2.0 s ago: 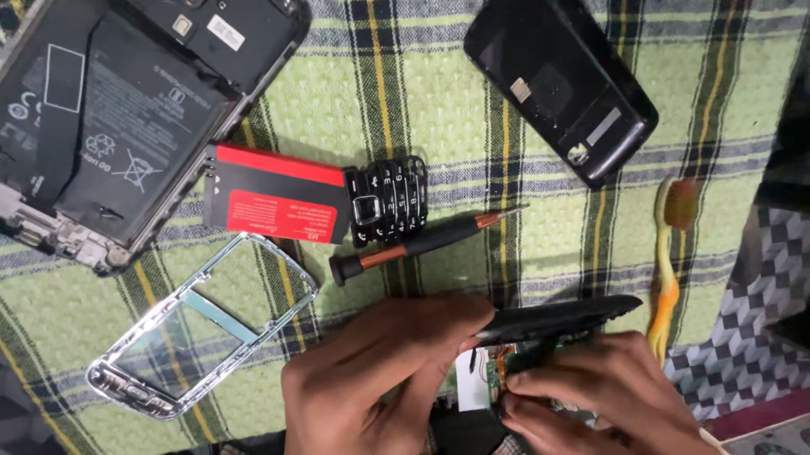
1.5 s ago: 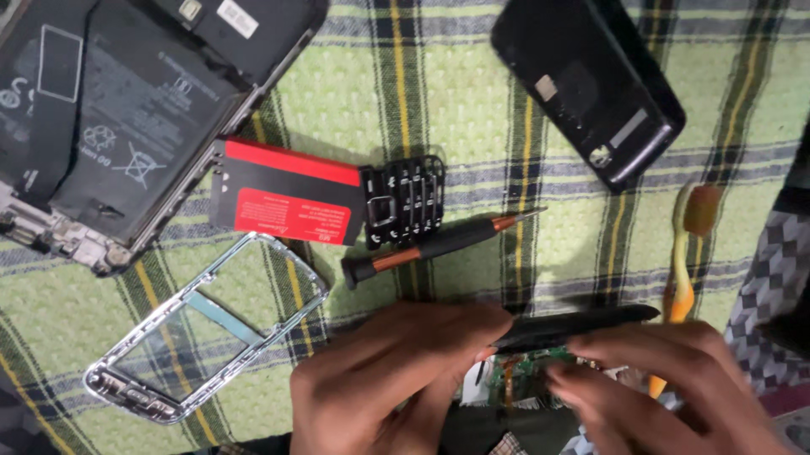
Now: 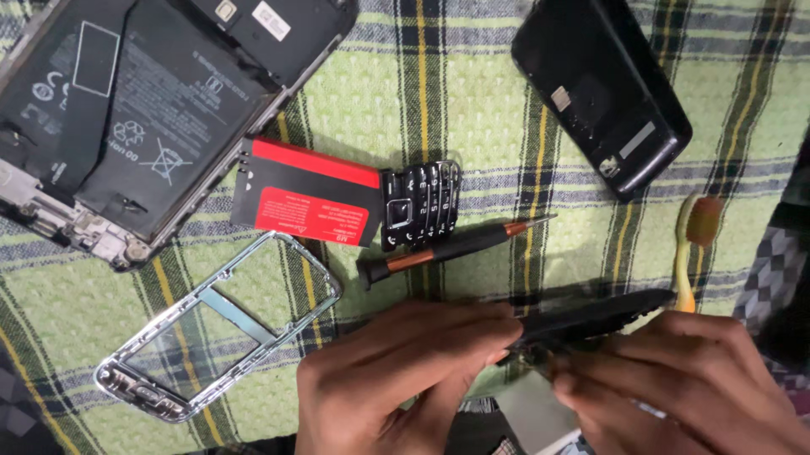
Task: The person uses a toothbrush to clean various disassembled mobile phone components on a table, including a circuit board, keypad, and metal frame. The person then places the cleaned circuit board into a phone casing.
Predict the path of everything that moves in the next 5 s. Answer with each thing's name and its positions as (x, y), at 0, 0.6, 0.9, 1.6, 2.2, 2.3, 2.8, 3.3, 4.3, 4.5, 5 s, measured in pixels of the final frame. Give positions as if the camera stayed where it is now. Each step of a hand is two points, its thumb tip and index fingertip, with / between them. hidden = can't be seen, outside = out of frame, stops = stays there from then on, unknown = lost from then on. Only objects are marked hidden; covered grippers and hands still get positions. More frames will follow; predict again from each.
black plastic phone housing: (563, 322) (557, 305) (555, 301) (568, 357) (566, 386) (560, 376) (564, 378) (575, 369) (567, 351) (592, 355) (580, 341)
green circuit board with attached white display: (557, 367) (554, 383) (561, 373) (575, 425) (577, 450) (575, 447) (594, 437) (580, 427) (596, 415) (601, 431) (609, 404)
left hand: (485, 343)/(502, 327) (480, 339)/(500, 313) (474, 333)/(501, 305) (491, 372)/(503, 338) (493, 397)/(509, 362) (492, 390)/(510, 357) (497, 367)/(521, 349) (499, 361)/(523, 340) (499, 350)/(516, 317) (506, 352)/(527, 319) (513, 350)/(528, 313)
right hand: (568, 402)/(562, 378) (541, 373)/(554, 342) (524, 359)/(538, 330) (533, 375)/(551, 360) (546, 398)/(554, 385) (549, 391)/(563, 379) (655, 430)/(667, 416) (574, 382)/(577, 372) (564, 366)/(575, 354) (557, 384)/(577, 371) (563, 346)/(573, 326)

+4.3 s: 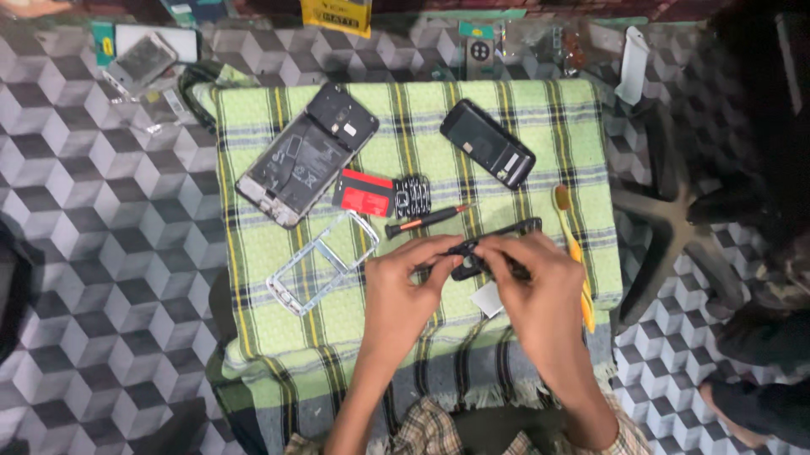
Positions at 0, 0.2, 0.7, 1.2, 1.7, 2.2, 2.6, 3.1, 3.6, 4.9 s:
green circuit board with attached white display: (509, 276) (508, 274) (517, 274) (508, 270) (510, 264) (509, 269) (511, 269) (505, 269) (503, 270) (512, 259)
left hand: (455, 259)/(456, 235) (458, 256)/(460, 233) (461, 255)/(460, 230) (459, 254)/(458, 232) (456, 254)/(458, 231) (456, 254)/(459, 231) (458, 255)/(460, 231) (456, 252)/(459, 230) (457, 252)/(458, 230) (463, 241)/(463, 219)
right hand: (484, 253)/(485, 242) (479, 255)/(484, 243) (484, 249)/(482, 233) (481, 254)/(482, 240) (477, 246)/(482, 231) (476, 255)/(481, 235) (482, 253)/(482, 237) (477, 251)/(478, 234) (479, 254)/(478, 239) (504, 304)/(498, 250)

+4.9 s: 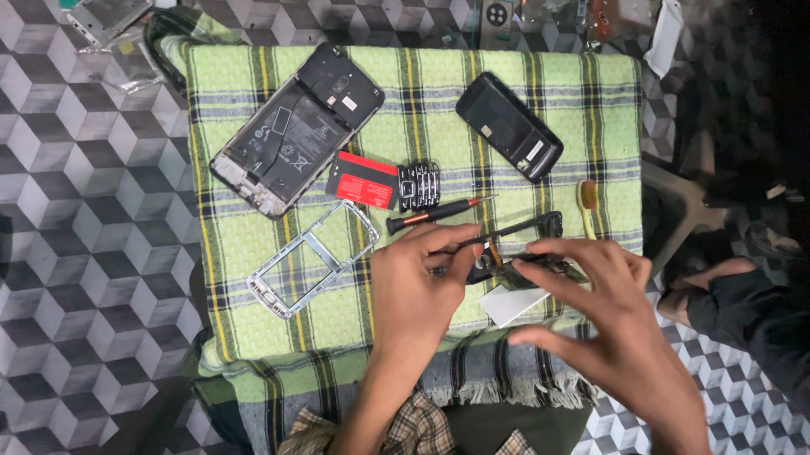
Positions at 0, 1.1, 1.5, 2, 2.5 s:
black plastic phone housing: (496, 244) (509, 236) stops
green circuit board with attached white display: (529, 272) (514, 258) (511, 255) (509, 254) (502, 260)
right hand: (516, 321)/(514, 261) (537, 282)/(508, 236) (531, 278)/(496, 235) (538, 293)/(498, 238) (519, 280)/(501, 244)

